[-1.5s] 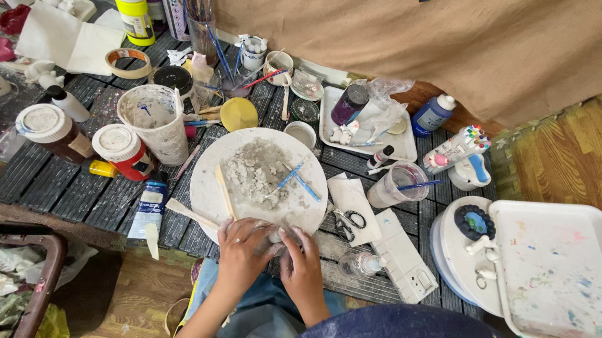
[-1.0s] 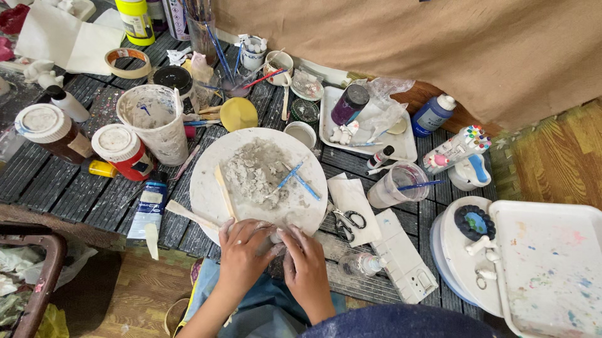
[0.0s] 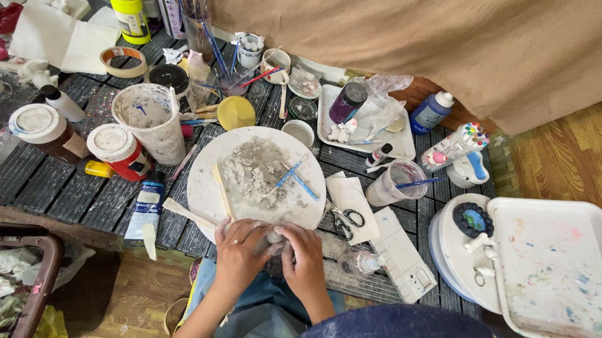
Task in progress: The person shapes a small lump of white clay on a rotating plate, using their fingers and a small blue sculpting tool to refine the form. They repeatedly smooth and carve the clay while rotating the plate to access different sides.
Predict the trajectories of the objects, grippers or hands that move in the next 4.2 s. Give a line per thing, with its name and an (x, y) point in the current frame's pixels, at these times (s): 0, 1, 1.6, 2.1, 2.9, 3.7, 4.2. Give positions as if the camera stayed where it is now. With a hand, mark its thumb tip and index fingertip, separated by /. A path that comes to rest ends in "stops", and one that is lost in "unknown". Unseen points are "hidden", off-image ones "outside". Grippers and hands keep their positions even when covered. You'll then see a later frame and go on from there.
left hand: (278, 246)/(269, 229) (269, 259)/(263, 225) (273, 257)/(270, 230) (270, 256)/(269, 229) (276, 261)/(273, 242) (276, 259)/(272, 234) (276, 259)/(270, 227)
right hand: (287, 245)/(280, 228) (273, 248)/(287, 232) (277, 246)/(280, 236) (276, 247)/(278, 237) (283, 257)/(283, 237) (281, 252)/(290, 237) (282, 252)/(292, 236)

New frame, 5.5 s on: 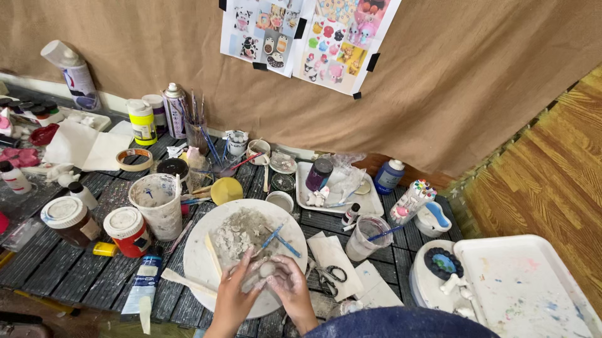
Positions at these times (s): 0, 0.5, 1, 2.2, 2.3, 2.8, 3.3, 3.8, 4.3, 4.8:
left hand: (264, 284)/(250, 248) (265, 278)/(257, 244) (271, 279)/(260, 237) (267, 276)/(267, 250) stops
right hand: (268, 279)/(273, 260) (276, 270)/(280, 250) (276, 267)/(278, 253) (272, 269)/(273, 257) (273, 269)/(274, 259) (272, 268)/(271, 260) (271, 266)/(271, 261) (270, 266)/(271, 253) (278, 261)/(274, 250) (276, 265)/(272, 253)

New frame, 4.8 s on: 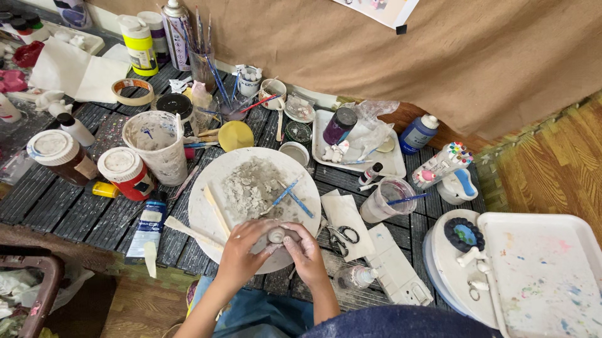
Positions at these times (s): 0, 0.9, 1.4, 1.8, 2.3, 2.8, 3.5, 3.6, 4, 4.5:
small grey-white clay lump: (277, 235) (272, 235) (274, 235) (274, 237) (274, 237) (272, 241) (268, 237) (266, 237) (243, 227) (242, 229)
left hand: (275, 249)/(274, 221) (273, 249)/(267, 221) (275, 249)/(271, 222) (273, 251)/(272, 224) (273, 250)/(272, 225) (271, 253)/(273, 230) (269, 252)/(267, 227) (269, 249)/(265, 225) (251, 235)/(234, 212) (252, 237)/(233, 215)
right hand: (286, 238)/(282, 226) (278, 243)/(279, 232) (280, 243)/(280, 235) (277, 245)/(283, 234) (277, 245)/(285, 239) (277, 251)/(284, 232) (288, 243)/(287, 237) (289, 246)/(291, 238) (288, 257)/(282, 242) (320, 246)/(324, 238)

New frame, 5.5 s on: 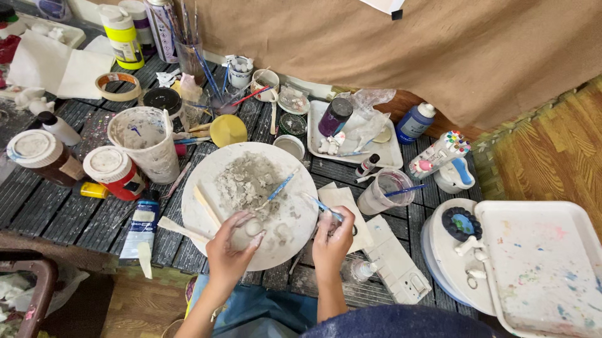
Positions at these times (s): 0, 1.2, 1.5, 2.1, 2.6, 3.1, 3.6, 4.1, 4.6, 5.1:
small grey-white clay lump: (252, 227) (261, 233) (261, 232) (253, 242) (258, 230) stops
blue sculpting tool: (324, 207) (306, 252) (306, 252) (305, 256) (306, 253) (308, 248) (306, 248) (308, 249) (299, 256) (303, 257)
left hand: (260, 236)/(244, 211) (267, 244)/(263, 220) (269, 242)/(265, 220) (265, 260)/(265, 232) (246, 225)/(243, 199) (243, 202)/(253, 177) (247, 189)/(252, 174) (228, 215)/(226, 197) (248, 233)/(242, 215) (248, 230)/(242, 217)
right hand: (328, 213)/(335, 209) (289, 247)/(292, 244) (290, 248)/(291, 244) (285, 255)/(287, 250) (286, 252)/(290, 248) (289, 246)/(291, 242) (286, 247)/(287, 241) (289, 242)/(294, 239) (282, 247)/(286, 246) (284, 246)/(288, 246)

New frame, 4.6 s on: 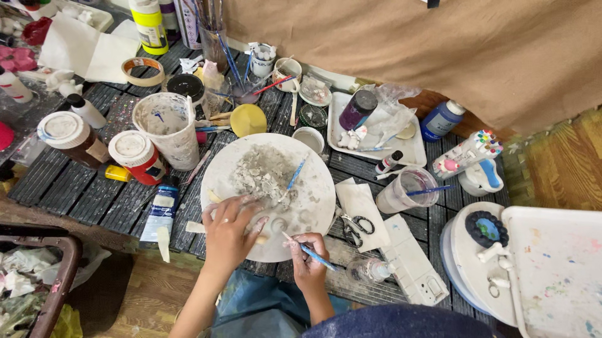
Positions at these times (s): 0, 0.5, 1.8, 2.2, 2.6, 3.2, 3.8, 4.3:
blue sculpting tool: (311, 253) (315, 253) (320, 250) (320, 249) (322, 249) (320, 249) (321, 249) (325, 212)
left hand: (261, 226)/(256, 207) (261, 223)/(256, 210) (281, 241)/(280, 212) stops
right hand: (294, 242)/(298, 241) (297, 241)/(300, 241) (302, 241)/(306, 240) (301, 241)/(305, 241) (304, 239)/(309, 239) (301, 241)/(305, 239) (304, 240)/(307, 240) (326, 215)/(328, 193)

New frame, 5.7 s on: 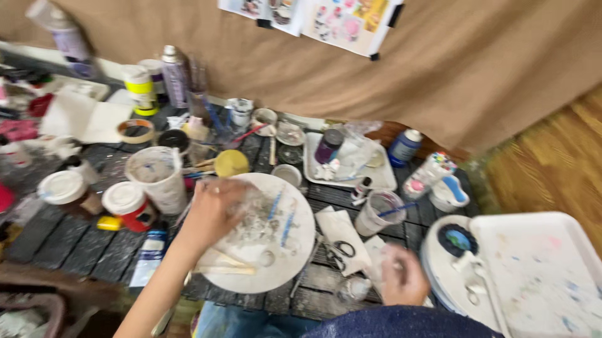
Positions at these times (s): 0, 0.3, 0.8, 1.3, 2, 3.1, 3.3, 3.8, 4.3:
dark blue paintbrush: (395, 210) (406, 219) (427, 216) (301, 274) (303, 272) (395, 226) (381, 215) stops
left hand: (244, 214)/(250, 191) (276, 270)/(276, 249) (259, 276)/(259, 256) (270, 277)/(262, 252) (267, 273)/(262, 252) (267, 278)/(258, 248) (264, 276)/(255, 246) stops
right hand: (388, 255)/(388, 248) (415, 214)/(425, 214) (453, 212)/(454, 217) (352, 299)/(343, 291) (349, 288)/(340, 281) (409, 224)/(412, 211) (377, 260)/(403, 245) (289, 268)/(292, 260) (282, 280)/(281, 270)

